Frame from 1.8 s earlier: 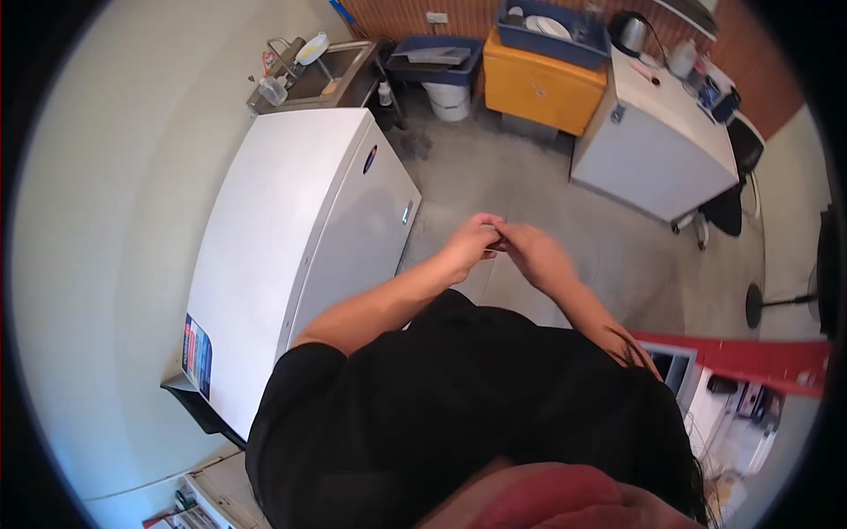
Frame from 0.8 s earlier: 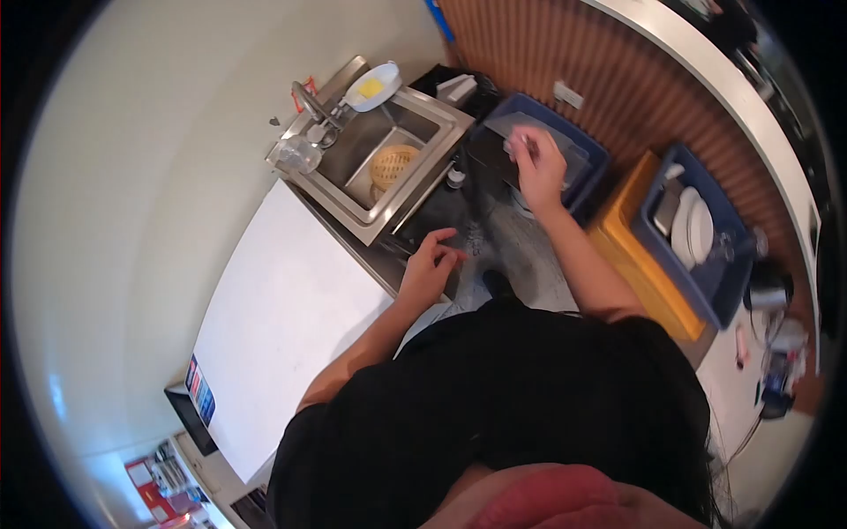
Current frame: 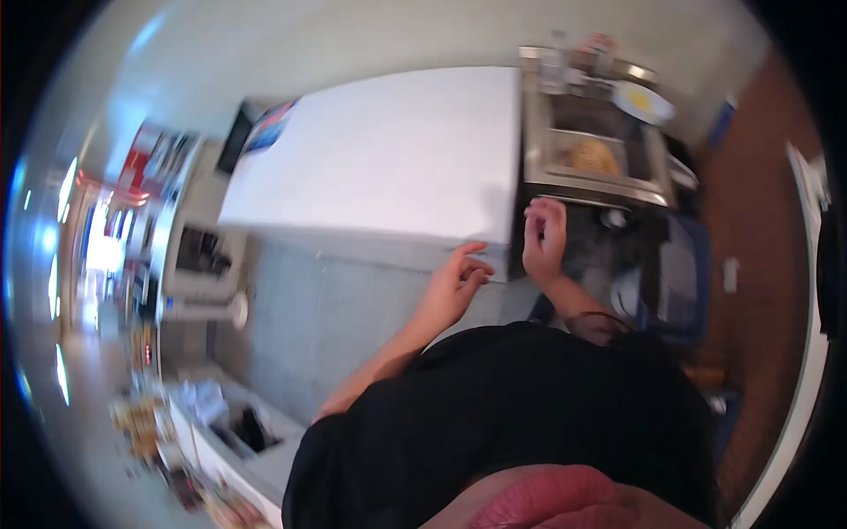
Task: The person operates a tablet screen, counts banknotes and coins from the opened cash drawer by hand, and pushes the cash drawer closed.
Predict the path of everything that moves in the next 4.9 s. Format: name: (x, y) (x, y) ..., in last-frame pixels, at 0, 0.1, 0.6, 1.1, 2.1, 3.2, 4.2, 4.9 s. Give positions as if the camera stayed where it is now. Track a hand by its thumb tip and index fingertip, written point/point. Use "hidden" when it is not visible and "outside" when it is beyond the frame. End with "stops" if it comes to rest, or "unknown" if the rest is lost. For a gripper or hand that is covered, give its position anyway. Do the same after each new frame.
left hand: (480, 273)/(482, 246) (433, 300)/(430, 275) (306, 396)/(304, 378) (198, 367)/(194, 350) (155, 328)/(159, 328) (141, 292)/(137, 296) stops
right hand: (535, 216)/(533, 212) (442, 277)/(436, 276) (307, 384)/(304, 383) (206, 372)/(202, 372) (171, 315)/(172, 314) (141, 280)/(141, 270) (139, 279)/(136, 274) (132, 280)/(131, 276)

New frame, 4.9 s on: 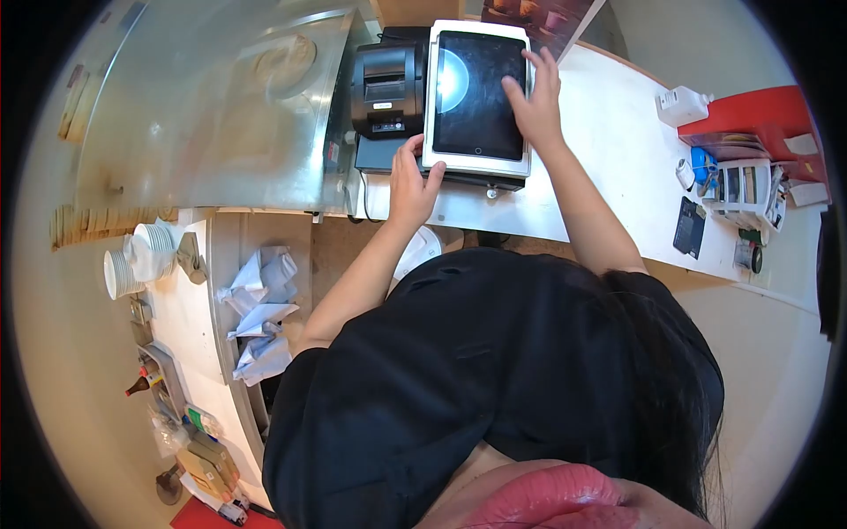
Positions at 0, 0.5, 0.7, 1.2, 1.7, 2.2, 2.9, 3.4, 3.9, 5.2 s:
right hand: (508, 80)/(522, 55) (507, 99)/(530, 71) (504, 91)/(528, 65) (500, 123)/(516, 92) (513, 110)/(528, 87) (506, 78)/(509, 60) (456, 89)/(454, 46) (461, 112)/(460, 53) (445, 71)/(451, 29) (458, 105)/(460, 65)

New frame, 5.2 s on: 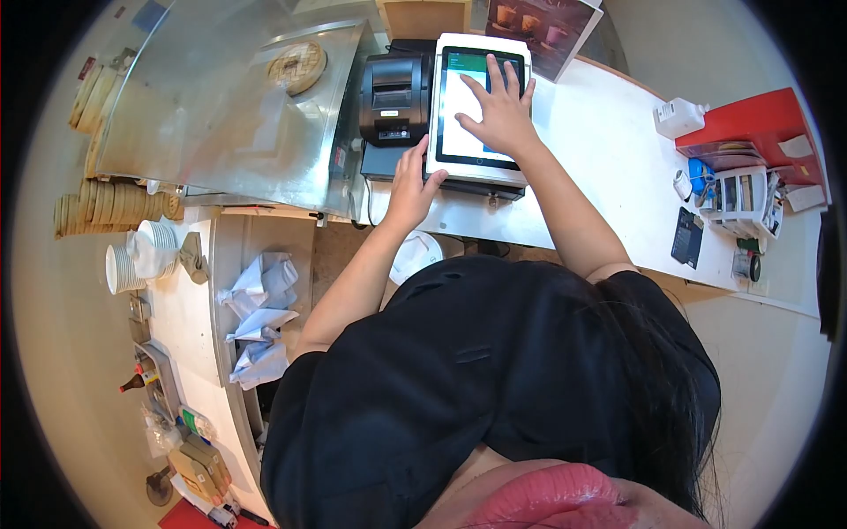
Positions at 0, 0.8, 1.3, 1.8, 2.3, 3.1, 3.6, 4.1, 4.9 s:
black cash drawer: (461, 188) (461, 188) (461, 188) (461, 188) (461, 188) (433, 247) stops
small silver drawer key: (492, 201) (492, 201) (492, 201) (492, 201) (488, 201) (475, 311) hidden hidden hidden
yellow 500 banknote: hidden hidden hidden hidden hidden (423, 224) (423, 224) (423, 224) (394, 232)
left hand: (445, 172)/(425, 136) (445, 172)/(425, 137) (451, 212)/(452, 198) (476, 195)/(482, 194) (460, 198)/(465, 190) (409, 300)/(419, 283) (423, 246)/(426, 230) (416, 181)/(419, 166) (381, 237)/(405, 237)
right hand: (461, 115)/(464, 76) (463, 109)/(473, 62) (521, 215)/(510, 220) (493, 203)/(486, 203) (484, 199)/(483, 205) (475, 307)/(470, 306) (505, 311)/(511, 313) (466, 275)/(461, 270) (424, 254)/(406, 242)

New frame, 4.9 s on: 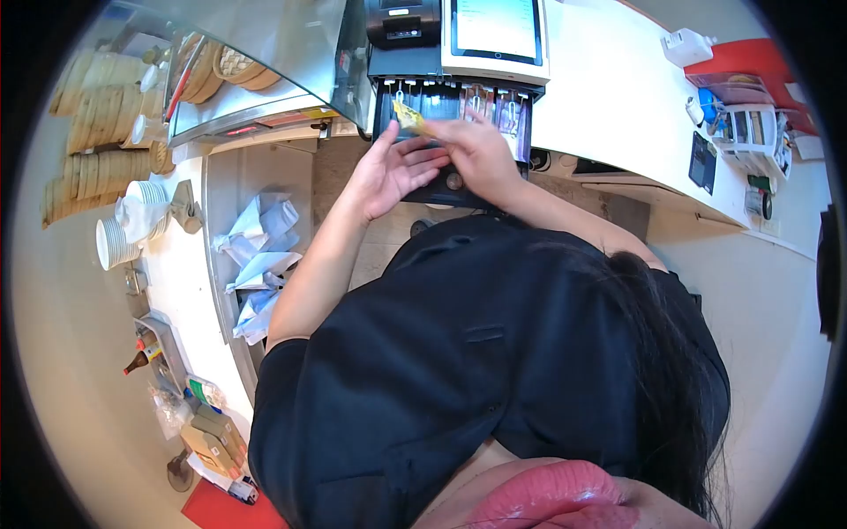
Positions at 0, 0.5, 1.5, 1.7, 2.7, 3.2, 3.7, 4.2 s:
yellow 500 banknote: (412, 119) (410, 136) (454, 166) (460, 208) (435, 139) (419, 124) (433, 130) hidden
bunch of purple 100 banknotes: (512, 124) (512, 124) (513, 132) (472, 164) (463, 167) (453, 150) (458, 160) (443, 147)
left hand: (396, 128)/(422, 131) (415, 132)/(425, 113) (462, 147)/(480, 151) (474, 142)/(497, 148) (467, 160)/(479, 154) (452, 136)/(471, 133) (464, 144)/(476, 148) (443, 132)/(461, 132)
right hand: (447, 140)/(427, 126) (494, 149)/(490, 141) (521, 151)/(513, 132) (480, 198)/(476, 186) (540, 159)/(541, 151) (521, 153)/(515, 135) (523, 161)/(522, 130) (519, 150)/(512, 134)

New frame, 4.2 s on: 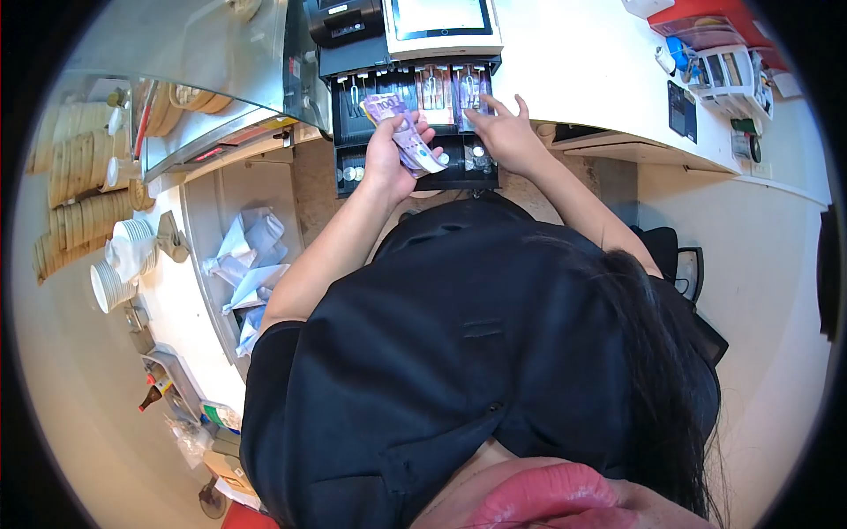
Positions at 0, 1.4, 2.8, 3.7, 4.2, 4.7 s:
yellow 500 banknote: hidden (384, 119) (361, 100) hidden hidden hidden
bunch of purple 100 banknotes: (404, 134) (420, 151) (385, 121) (404, 110) stops
left hand: (399, 118)/(419, 115) (420, 129)/(440, 132) (382, 112)/(400, 112) (395, 93)/(376, 91) (392, 85)/(380, 85) (397, 94)/(393, 95)
right hand: (482, 124)/(473, 108) (481, 131)/(473, 103) (474, 105)/(471, 97) (468, 112)/(467, 100) (475, 59)/(469, 44) (478, 115)/(467, 88)

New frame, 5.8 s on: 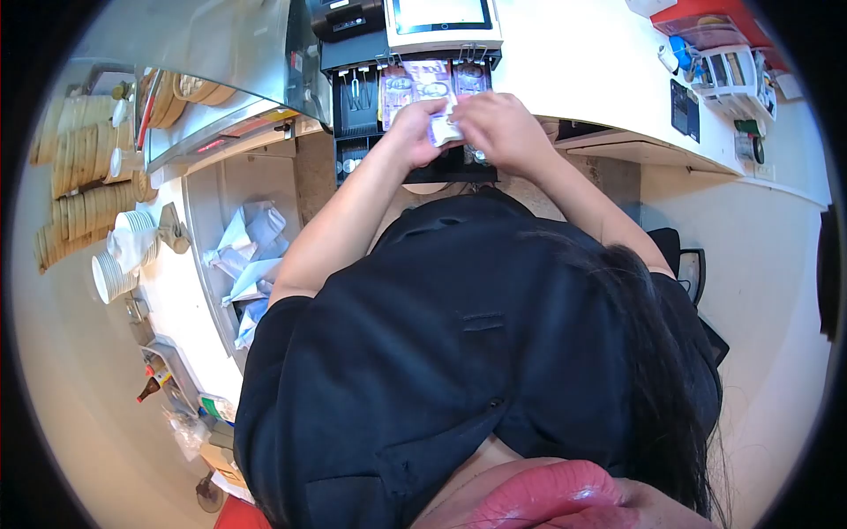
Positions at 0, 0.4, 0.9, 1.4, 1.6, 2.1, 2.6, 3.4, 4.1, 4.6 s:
bunch of purple 100 banknotes: (434, 101) (412, 100) (379, 105) (361, 117) (289, 86) (352, 51) (349, 32) (337, 47) (356, 51) (386, 68)
left hand: (443, 96)/(467, 101) (414, 94)/(431, 101) (409, 106)/(434, 107) (416, 108)/(435, 115) (395, 85)/(440, 87) (439, 96)/(440, 89) (419, 83)/(426, 82) (427, 93)/(429, 88) (423, 90)/(430, 86) (430, 96)/(439, 94)
right hand: (468, 129)/(465, 118) (483, 97)/(476, 89) (464, 107)/(472, 83) (486, 105)/(480, 92) (449, 141)/(431, 123) (437, 85)/(448, 70) (455, 59)/(450, 49) (444, 65)/(438, 64) (449, 71)/(442, 68) (448, 75)/(441, 71)

